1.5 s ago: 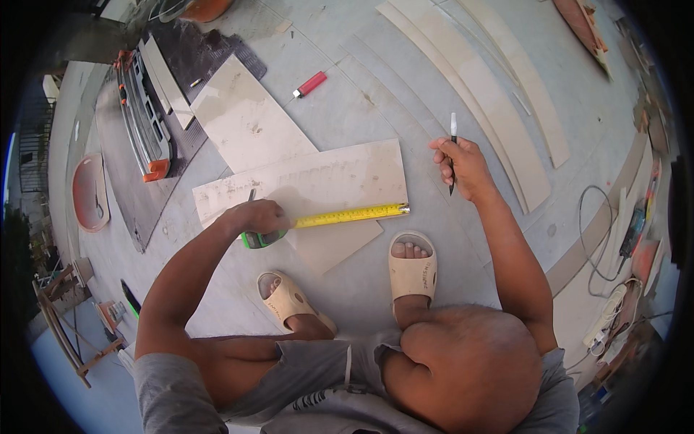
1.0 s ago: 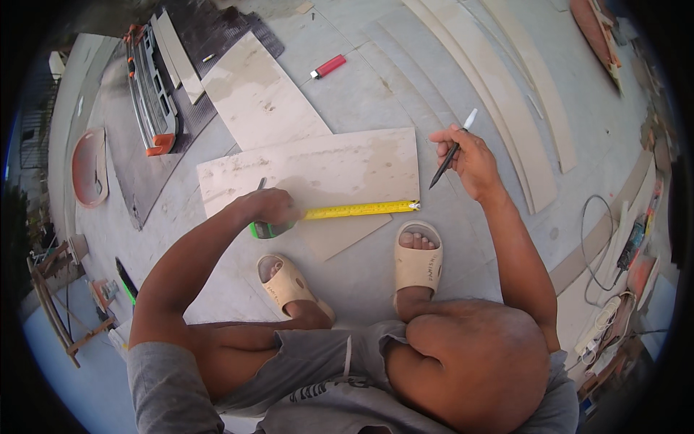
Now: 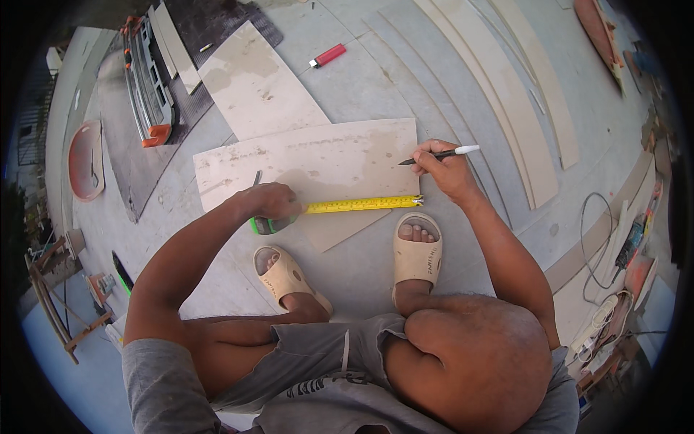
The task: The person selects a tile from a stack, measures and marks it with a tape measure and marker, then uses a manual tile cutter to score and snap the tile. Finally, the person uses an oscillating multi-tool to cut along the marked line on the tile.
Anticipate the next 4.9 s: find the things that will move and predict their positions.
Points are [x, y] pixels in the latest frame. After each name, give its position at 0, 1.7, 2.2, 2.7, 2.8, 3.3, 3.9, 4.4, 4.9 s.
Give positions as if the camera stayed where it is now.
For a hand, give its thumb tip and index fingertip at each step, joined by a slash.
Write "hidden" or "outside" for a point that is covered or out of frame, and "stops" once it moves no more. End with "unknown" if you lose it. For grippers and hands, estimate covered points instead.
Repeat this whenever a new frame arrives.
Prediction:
green tape measure with yellow blade: [269, 224] [268, 229] [268, 225] [262, 177] [262, 167] [257, 158] stops
black marker with white cap: [439, 155] [407, 190] [406, 187] [484, 120] [486, 122] [478, 131] [417, 113] [414, 114] [408, 116]
left hand: [303, 209]/[287, 206] [300, 213]/[284, 212] [301, 211]/[285, 210] [295, 162]/[278, 165] [293, 152]/[277, 156] [289, 144]/[273, 147] stops
right hand: [415, 155]/[414, 157] [391, 197]/[392, 196] [390, 194]/[392, 192] [463, 112]/[458, 116] [466, 113]/[461, 116] [457, 122]/[452, 127] [396, 114]/[394, 116] [394, 117]/[393, 118] [388, 119]/[388, 119]

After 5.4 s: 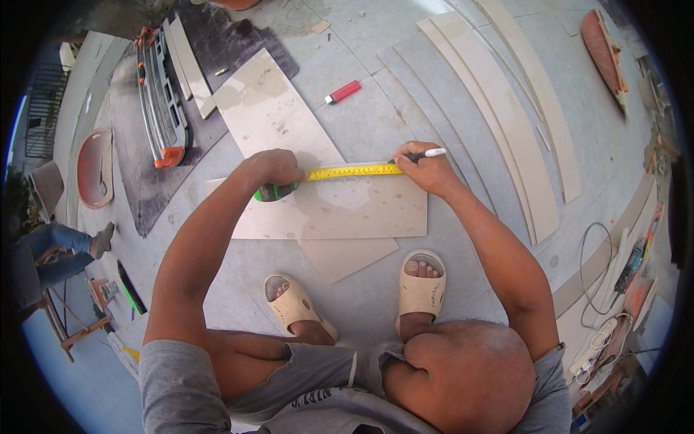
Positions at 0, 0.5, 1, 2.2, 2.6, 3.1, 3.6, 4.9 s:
green tape measure with yellow blade: [274, 191] [276, 190] [295, 210] [392, 304] [386, 298] stops
black marker with white cap: [418, 156] [420, 155] [447, 185] [427, 163] [401, 163] [397, 163] [381, 176] [384, 181]
left hand: [303, 177]/[286, 175] [304, 177]/[288, 174] [318, 192]/[309, 201] [395, 273]/[397, 284] [387, 266]/[389, 283] [381, 265]/[379, 286] stops
right hand: [399, 160]/[399, 160] [402, 154]/[401, 155] [439, 189]/[441, 200] [412, 176]/[417, 181] [395, 176]/[402, 182] [391, 173]/[402, 180] [371, 195]/[375, 195] [373, 195]/[378, 196]

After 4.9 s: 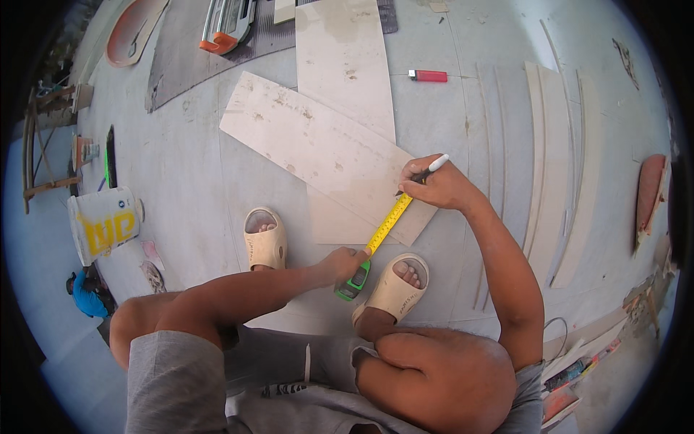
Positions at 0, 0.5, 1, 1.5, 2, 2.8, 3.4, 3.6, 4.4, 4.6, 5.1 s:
green tape measure with yellow blade: [354, 281] [349, 251] [345, 265] [356, 282] [355, 285] [356, 286] [354, 286] [354, 287] [354, 288] [353, 287] [360, 262]
black marker with white cap: [423, 175] [429, 204] [407, 202] [457, 201] [447, 186] [460, 188] [415, 187] [413, 190] [412, 191] [414, 187] [466, 179]
left hand: [369, 251]/[357, 269] [361, 232]/[359, 244] [358, 246]/[356, 254] [373, 256]/[364, 268] [371, 260]/[360, 269] [371, 261]/[361, 273] [370, 261]/[361, 274] [370, 262]/[361, 274] [371, 262]/[362, 276] [370, 261]/[361, 275] [382, 258]/[371, 254]
right hand: [407, 182]/[409, 185] [428, 217]/[429, 227] [406, 216]/[404, 223] [441, 198]/[437, 205] [429, 191]/[431, 203] [451, 176]/[442, 189] [406, 206]/[408, 204] [405, 207]/[408, 205] [406, 207]/[410, 205] [404, 202]/[408, 202] [462, 183]/[459, 192]

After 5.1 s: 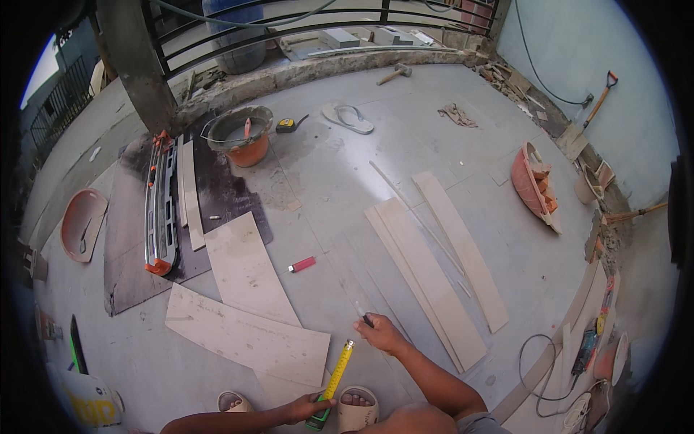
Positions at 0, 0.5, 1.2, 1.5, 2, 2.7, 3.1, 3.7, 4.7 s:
green tape measure with yellow blade: [320, 412] [347, 373] [387, 373] stops
black marker with white cap: [367, 319] [363, 363] [397, 351] [362, 357] [341, 366] [380, 329] [362, 341] [367, 348] [367, 348]
beige rectangular tile: [247, 335] [247, 335] [247, 335] [247, 335] [247, 335] [247, 335] [247, 335] [243, 337] [224, 342]
left hand: [333, 401]/[327, 404] [355, 356]/[353, 364] [262, 363]/[253, 346] [285, 362]/[282, 340] [318, 370]/[313, 359] [319, 352]/[321, 349] [326, 359]/[323, 356] [235, 345]/[236, 308] [241, 340]/[244, 325]
right hand: [353, 325]/[357, 331] [347, 376]/[350, 367] [390, 364]/[399, 353] [366, 364]/[365, 358] [339, 371]/[338, 366] [393, 325]/[389, 323] [372, 333]/[372, 334] [375, 341]/[389, 332] outside

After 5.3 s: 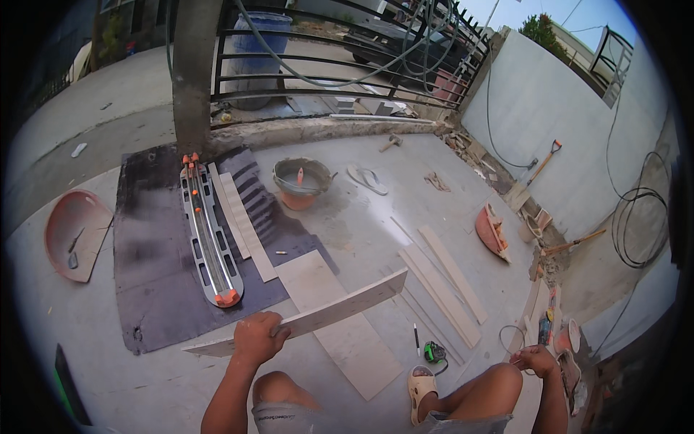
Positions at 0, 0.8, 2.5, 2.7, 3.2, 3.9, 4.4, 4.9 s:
beige rectangular tile: [304, 322] [123, 323] [109, 246] [114, 241] [130, 219] [151, 216] [169, 204] [172, 200]
tile cutter's orange sliding carriage and handle: [195, 193] [195, 193] [195, 193] [195, 193] [194, 181] [213, 246] [215, 253] [214, 253]
left hand: [287, 333]/[275, 327] [130, 401]/[120, 404] [89, 283]/[88, 295] [97, 271]/[96, 284] [114, 232]/[106, 244] [140, 213]/[136, 222] [166, 197]/[162, 205] [169, 195]/[163, 194]
right hand: [517, 353]/[513, 357] [380, 313]/[384, 314] [216, 220]/[222, 220] [208, 225]/[217, 223] [196, 204]/[209, 206] [224, 298]/[242, 302] [217, 297]/[229, 302] [220, 301]/[232, 303]

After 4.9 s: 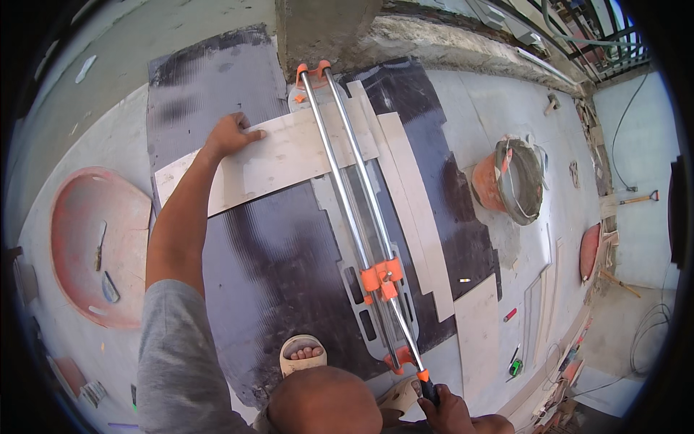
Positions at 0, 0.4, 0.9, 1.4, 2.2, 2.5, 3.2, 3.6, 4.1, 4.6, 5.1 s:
tile cutter's orange sliding carriage and handle: [394, 304] [394, 300] [392, 300] [394, 302] [393, 302] [392, 302] [392, 303] [392, 303] [387, 287] [376, 248] [369, 222]
left hand: [260, 138]/[244, 130] [284, 193]/[278, 121] [277, 195]/[283, 125] [266, 196]/[274, 126] stops
right hand: [423, 400]/[433, 395] [414, 400]/[426, 392] [414, 410]/[418, 388] [418, 397]/[429, 391] [419, 398]/[426, 391] [419, 398]/[426, 391] [418, 398]/[425, 387] [417, 398]/[423, 385] [413, 381]/[416, 362] [410, 349]/[415, 329] [401, 322]/[407, 299]

